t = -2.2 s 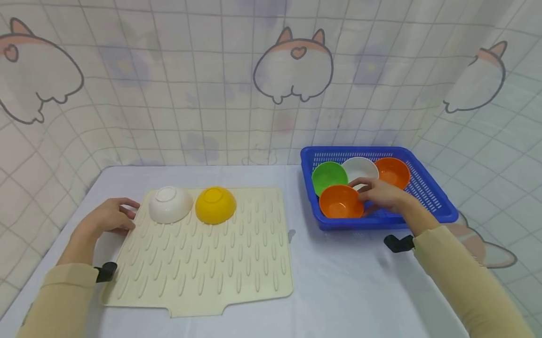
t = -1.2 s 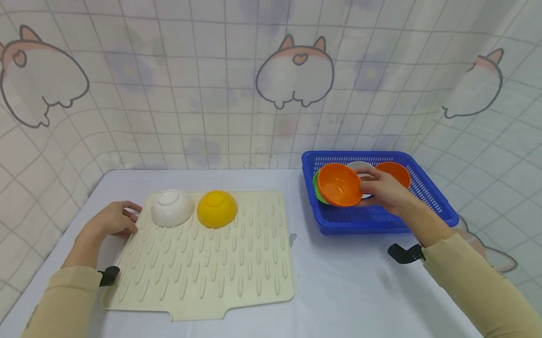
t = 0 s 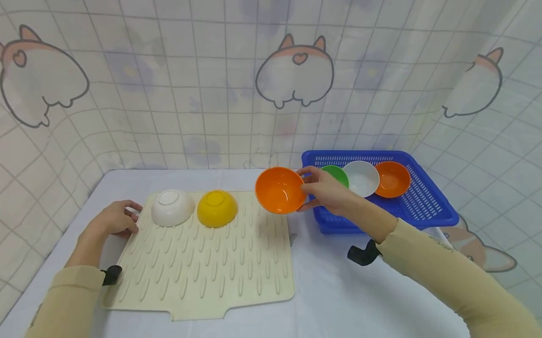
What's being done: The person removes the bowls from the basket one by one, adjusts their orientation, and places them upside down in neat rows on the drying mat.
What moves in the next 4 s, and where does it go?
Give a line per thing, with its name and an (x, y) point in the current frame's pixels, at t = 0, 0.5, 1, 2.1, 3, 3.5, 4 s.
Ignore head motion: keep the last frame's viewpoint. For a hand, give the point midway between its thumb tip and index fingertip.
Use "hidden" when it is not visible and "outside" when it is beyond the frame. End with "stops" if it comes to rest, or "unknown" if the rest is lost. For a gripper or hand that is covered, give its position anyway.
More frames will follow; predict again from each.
orange plastic bowl: (280, 191) (266, 206) (262, 213) (261, 221) (258, 223) stops
left hand: (143, 219) (143, 219) (146, 212) (236, 209) (243, 210) (241, 210) (238, 211)
right hand: (295, 183) (282, 196) (277, 204) (277, 211) stops

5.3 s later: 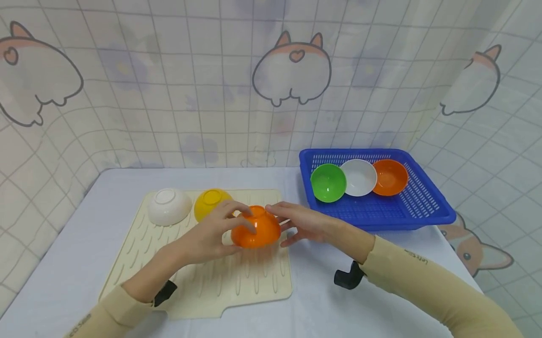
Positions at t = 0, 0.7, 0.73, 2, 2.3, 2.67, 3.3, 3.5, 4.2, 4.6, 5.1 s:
orange plastic bowl: (256, 227) (258, 229) (258, 229) (258, 225) (256, 223) (255, 216) (258, 206) stops
left hand: (248, 238) (253, 242) (253, 242) (257, 226) (254, 224) (253, 216) (256, 205) stops
right hand: (266, 209) (268, 209) (268, 210) (268, 207) (266, 207) (262, 212) (264, 201) (265, 201) (263, 203) (263, 203) (267, 194)

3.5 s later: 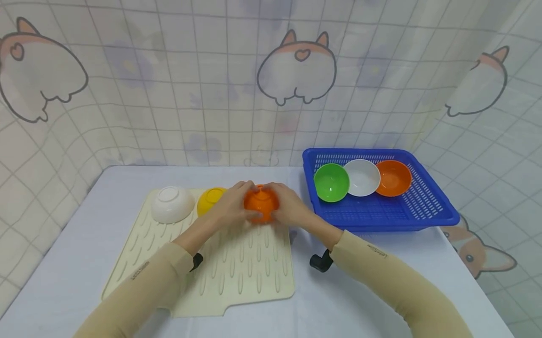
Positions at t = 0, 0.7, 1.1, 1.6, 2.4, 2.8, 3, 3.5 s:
left hand: (260, 203) (259, 205) (259, 204) (258, 204) (236, 186) (209, 179) (197, 177) (159, 178)
right hand: (268, 200) (266, 202) (266, 202) (270, 193) (338, 156) (363, 157) (371, 158) (384, 161)

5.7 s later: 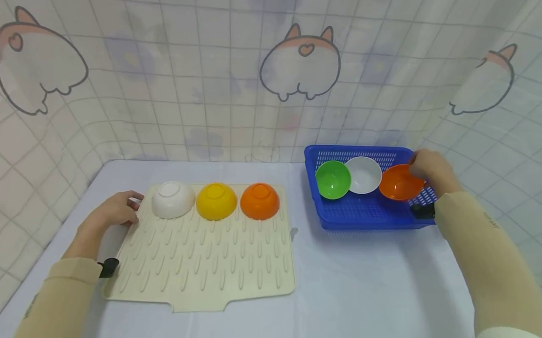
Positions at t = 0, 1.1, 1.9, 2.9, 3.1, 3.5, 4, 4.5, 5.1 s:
orange plastic bowl: (401, 183) (375, 173) (338, 175) (284, 206) (276, 211) (269, 217) (268, 221) (263, 228) (262, 227)
left hand: (144, 209) (143, 208) (144, 208) (144, 208) (143, 209) (146, 203) (171, 193) (231, 213) (244, 213)
right hand: (407, 170) (382, 163) (348, 167) (297, 193) (290, 198) (283, 204) (281, 208) (276, 216) (276, 215)

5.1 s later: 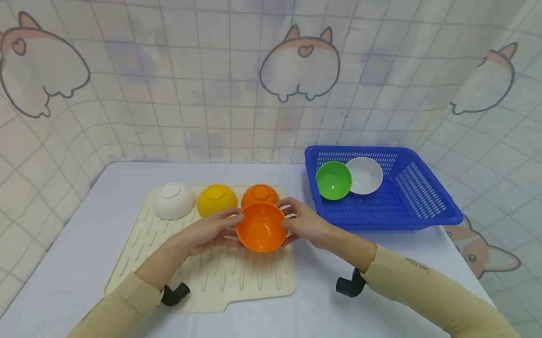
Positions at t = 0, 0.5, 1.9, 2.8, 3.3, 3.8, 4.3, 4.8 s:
orange plastic bowl: (262, 227) (261, 227) (260, 237) (258, 234) (254, 230) (249, 231) (223, 235) (190, 237)
left hand: (245, 214) (246, 214) (255, 246) (258, 235) (255, 230) (249, 231) (223, 232) (187, 236)
right hand: (276, 215) (278, 216) (269, 218) (269, 216) (267, 220) (258, 223) (233, 229) (198, 232)

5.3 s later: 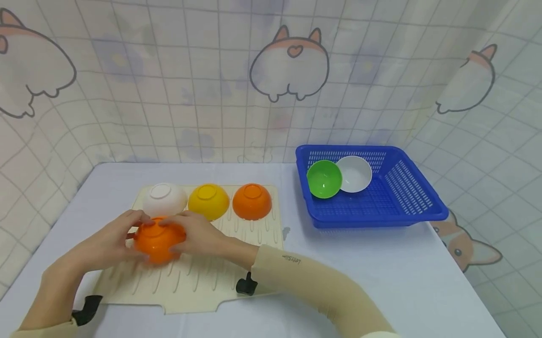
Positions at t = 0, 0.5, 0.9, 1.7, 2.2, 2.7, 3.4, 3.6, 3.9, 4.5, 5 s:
left hand: (158, 239) (149, 239) (147, 241) (144, 215) (131, 206) (128, 216) (131, 222) stops
right hand: (169, 234) (161, 235) (167, 235) (220, 231) (270, 197) (319, 164) (347, 150) (352, 149) (360, 154) (360, 164) (360, 167)

